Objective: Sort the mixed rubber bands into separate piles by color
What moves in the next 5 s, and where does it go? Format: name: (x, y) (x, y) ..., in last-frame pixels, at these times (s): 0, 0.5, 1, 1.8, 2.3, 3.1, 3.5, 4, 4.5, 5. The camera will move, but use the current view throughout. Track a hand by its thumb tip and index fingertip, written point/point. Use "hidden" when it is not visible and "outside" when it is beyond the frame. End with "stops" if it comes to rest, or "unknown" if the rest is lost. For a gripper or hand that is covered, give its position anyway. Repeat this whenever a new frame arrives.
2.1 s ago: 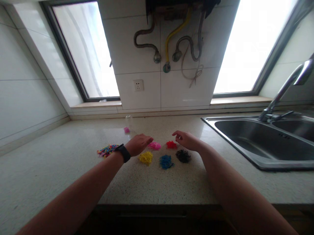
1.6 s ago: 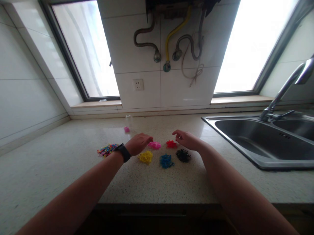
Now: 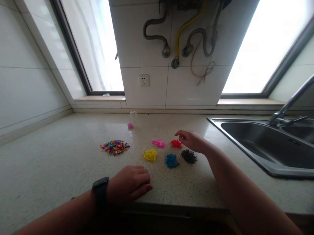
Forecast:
red rubber band: hidden hidden hidden hidden (129, 146) (179, 130) (186, 134) (185, 137) (186, 136) (183, 136)
right hand: (180, 139)/(175, 137) (159, 142)/(154, 141) (133, 148)/(130, 148) (135, 147)/(134, 147) (127, 148)/(130, 146) (179, 132)/(180, 132) (187, 135)/(188, 135) (186, 138)/(185, 136) stops

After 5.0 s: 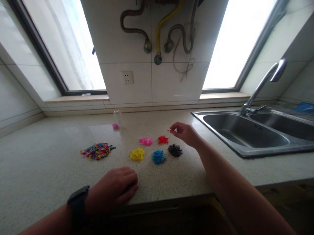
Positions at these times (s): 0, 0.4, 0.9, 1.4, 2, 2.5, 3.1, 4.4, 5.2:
red rubber band: (169, 131) (170, 130) (170, 132) (167, 137) (166, 137) hidden hidden hidden hidden
left hand: (136, 186)/(133, 190) (136, 186)/(132, 191) (136, 186)/(133, 191) (137, 187)/(132, 191) (137, 187)/(132, 191) (136, 187)/(132, 191) (136, 187)/(133, 190) (135, 189)/(132, 190) (103, 145)/(106, 143)
right hand: (170, 132)/(171, 130) (170, 132)/(171, 131) (171, 132)/(170, 131) (169, 137)/(167, 135) (168, 137)/(165, 134) (172, 134)/(169, 133) (176, 133)/(174, 133) stops

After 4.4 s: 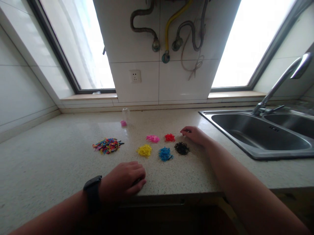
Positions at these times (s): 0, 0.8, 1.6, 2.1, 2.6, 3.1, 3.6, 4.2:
blue rubber band: hidden hidden hidden (116, 140) (135, 144) (146, 154) (148, 157) (172, 159)
left hand: (144, 182)/(140, 183) (113, 140)/(116, 139) (113, 139)/(114, 138) (118, 139)/(118, 140) (132, 146)/(133, 145) (144, 156)/(142, 155) (146, 160)/(148, 157) (164, 179)/(168, 156)

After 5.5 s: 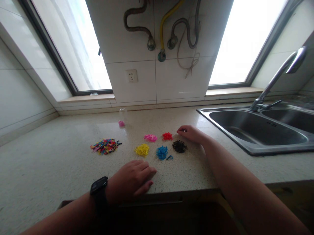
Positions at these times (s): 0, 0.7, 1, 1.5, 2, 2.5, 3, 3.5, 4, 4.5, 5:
black rubber band: (120, 144) (120, 144) (120, 144) (120, 144) (121, 145) (150, 136) (176, 127) (174, 130) (181, 127) (186, 146) (185, 145)
left hand: (151, 183)/(156, 175) (149, 183)/(155, 178) (151, 186)/(155, 182) (151, 192)/(155, 186) (151, 192)/(155, 186) (150, 190)/(156, 186) (149, 186)/(155, 186) stops
right hand: (179, 132)/(177, 133) (175, 133)/(173, 134) (150, 136)/(148, 136) (124, 142)/(124, 141) (126, 143)/(126, 144) (154, 136)/(154, 136) (178, 128)/(180, 129) (177, 131)/(177, 133) (184, 127)/(183, 129) (189, 146)/(190, 148) (188, 146)/(189, 148)

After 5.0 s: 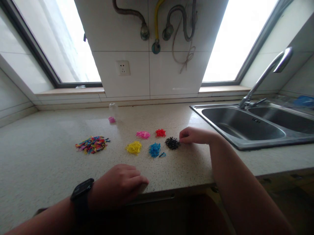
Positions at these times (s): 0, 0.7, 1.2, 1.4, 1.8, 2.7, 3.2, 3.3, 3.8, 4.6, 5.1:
left hand: (140, 186)/(147, 185) (140, 186)/(146, 186) (141, 188)/(146, 187) (135, 180)/(141, 180) (105, 139)/(110, 138) (96, 138)/(96, 138) (96, 137)/(96, 137) (96, 136)/(95, 138) (96, 136)/(95, 139) (96, 136)/(92, 141) (96, 135)/(92, 141)
right hand: (181, 143)/(182, 144) (176, 137)/(177, 138) (178, 132)/(178, 133) stops

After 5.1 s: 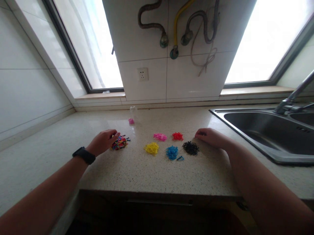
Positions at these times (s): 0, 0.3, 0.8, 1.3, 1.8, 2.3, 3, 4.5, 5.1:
blue rubber band: hidden (127, 137) (155, 152) (162, 155) (174, 158) hidden hidden hidden hidden
left hand: (120, 134)/(116, 140) (128, 135)/(124, 141) (153, 153)/(151, 152) (159, 159)/(157, 156) (168, 174)/(175, 161) (176, 185)/(178, 162) (169, 188)/(175, 177) (155, 183)/(164, 176) (155, 184)/(163, 175)
right hand: (196, 137)/(196, 138) (196, 136)/(197, 139) (196, 137)/(196, 138) (196, 137)/(196, 138) (197, 137)/(196, 138) (196, 137)/(195, 138) (197, 137)/(196, 138) (132, 138)/(131, 136) (132, 135)/(132, 135)

